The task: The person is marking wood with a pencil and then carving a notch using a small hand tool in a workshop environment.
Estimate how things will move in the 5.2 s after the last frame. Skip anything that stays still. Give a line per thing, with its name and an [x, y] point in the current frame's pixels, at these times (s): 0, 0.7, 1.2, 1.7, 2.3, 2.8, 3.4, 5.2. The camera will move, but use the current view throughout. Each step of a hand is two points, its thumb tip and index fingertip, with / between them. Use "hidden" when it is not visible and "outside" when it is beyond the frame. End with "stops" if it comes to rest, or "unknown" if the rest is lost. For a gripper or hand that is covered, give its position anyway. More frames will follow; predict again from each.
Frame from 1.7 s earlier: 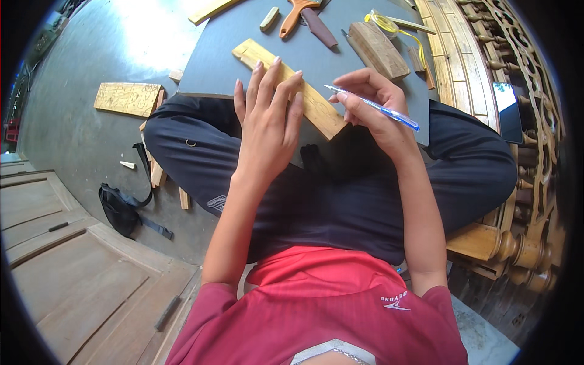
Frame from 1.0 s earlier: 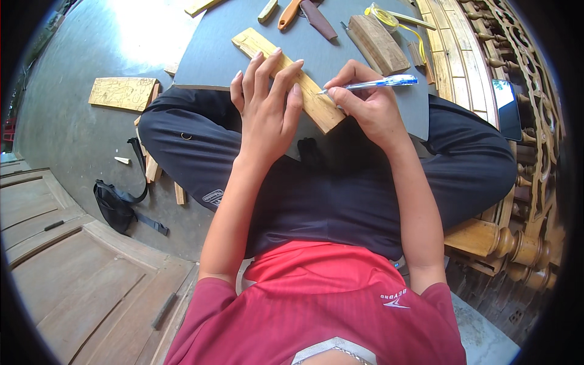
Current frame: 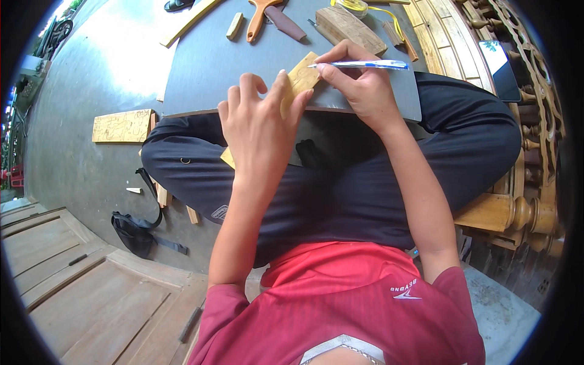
light wooden plank with pen marks: [272, 109] [285, 106] [286, 106] [286, 107] [287, 105] [287, 106] [287, 106] hidden

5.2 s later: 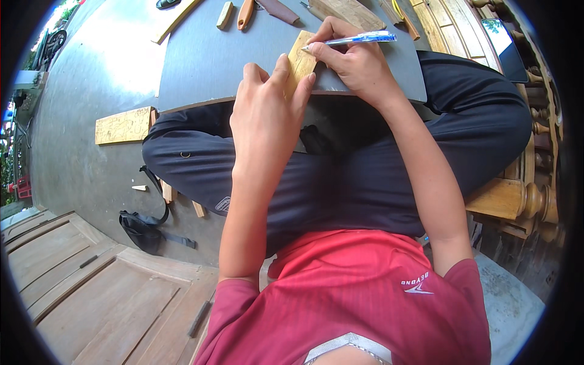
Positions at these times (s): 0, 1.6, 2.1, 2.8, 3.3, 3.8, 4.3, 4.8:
light wooden plank with pen marks: hidden [283, 92] [284, 92] [284, 92] [284, 92] [285, 91] [321, 94] [332, 89]
blue and white pen: [349, 40] [353, 38] [354, 39] [354, 36] [353, 36] [355, 36] [363, 39] [368, 47]
right hand: [313, 47]/[318, 44] [314, 44]/[322, 42] [315, 42]/[322, 43] [315, 41]/[321, 43] [315, 39]/[321, 41] [318, 39]/[322, 41] [327, 41]/[331, 47] [332, 44]/[338, 47]

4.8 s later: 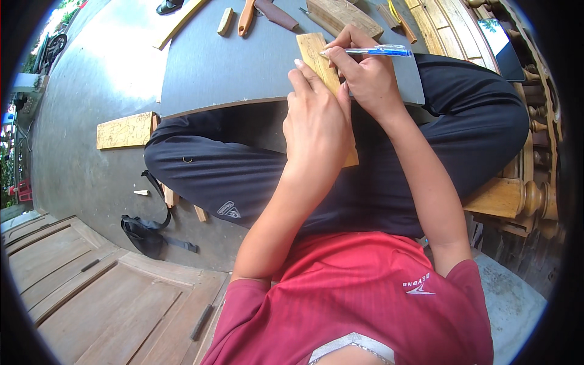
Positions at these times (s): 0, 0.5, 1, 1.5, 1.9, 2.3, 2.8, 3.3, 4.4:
light wooden plank with pen marks: [331, 94] [331, 95] [331, 95] [331, 95] [331, 94] [331, 95] [331, 95] [319, 93] [262, 45]
blue and white pen: [366, 51] [364, 51] [362, 50] [362, 48] [363, 47] [363, 46] [363, 46] [376, 41] [346, 71]
right hand: [330, 49]/[336, 52] [327, 50]/[333, 52] [327, 50]/[334, 50] [327, 48]/[334, 49] [328, 46]/[332, 48] [328, 45]/[330, 47] [327, 45]/[330, 47] [337, 39]/[336, 39] [332, 47]/[339, 44]

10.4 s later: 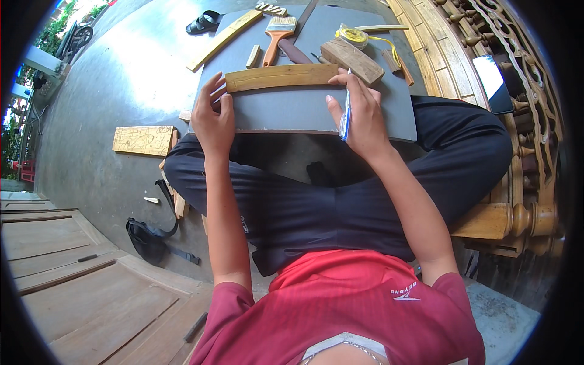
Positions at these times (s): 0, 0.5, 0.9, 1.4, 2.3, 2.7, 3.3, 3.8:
light wooden plank with pen marks: [283, 77] [282, 76] [282, 78] [283, 77] [283, 88] [285, 89] [290, 115] [285, 116]
blue and white pen: [347, 106] [347, 106] [347, 106] [347, 106] [347, 107] [333, 49] [307, 38] [305, 47]
left hand: [227, 93]/[223, 73] [225, 94]/[222, 73] [226, 95]/[222, 74] [229, 96]/[220, 72] [226, 92]/[222, 78] [247, 93]/[246, 81] [249, 123]/[247, 112] [321, 151]/[322, 118]

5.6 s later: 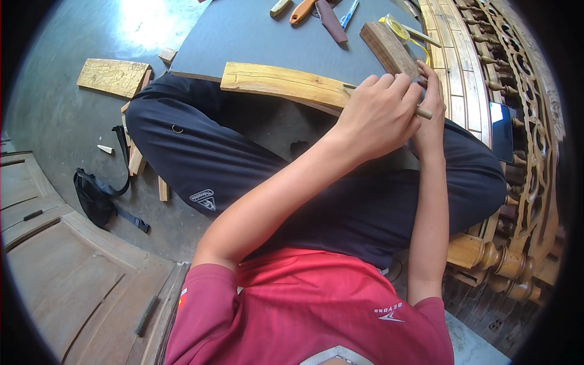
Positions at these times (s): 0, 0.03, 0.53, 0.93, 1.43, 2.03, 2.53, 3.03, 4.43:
light wooden plank with pen marks: [294, 85] [294, 85] [294, 85] [294, 85] [290, 83] [290, 84] [290, 84] [285, 85] [275, 84]
brown wooden block: [391, 52] [391, 53] [399, 62] [485, 141] [459, 148] [455, 146] [495, 152] [428, 127] [459, 123]
small metal carving chisel: [388, 100] [389, 101] [387, 103] [388, 104] [383, 99] [384, 97] [387, 94] [377, 91] [364, 80]
left hand: [411, 112]/[412, 99] [411, 112]/[413, 99] [408, 110]/[415, 93] [408, 111]/[416, 102] [402, 104]/[412, 97] [404, 101]/[411, 96] [405, 95]/[403, 97] [397, 93]/[395, 95] [392, 80]/[385, 82]
right hand: [407, 83]/[422, 65] [406, 83]/[422, 64] [414, 86]/[420, 82] [493, 174]/[475, 126] [462, 174]/[439, 133] [455, 170]/[437, 133] [489, 153]/[493, 141] [444, 140]/[446, 121] [467, 129]/[452, 113]

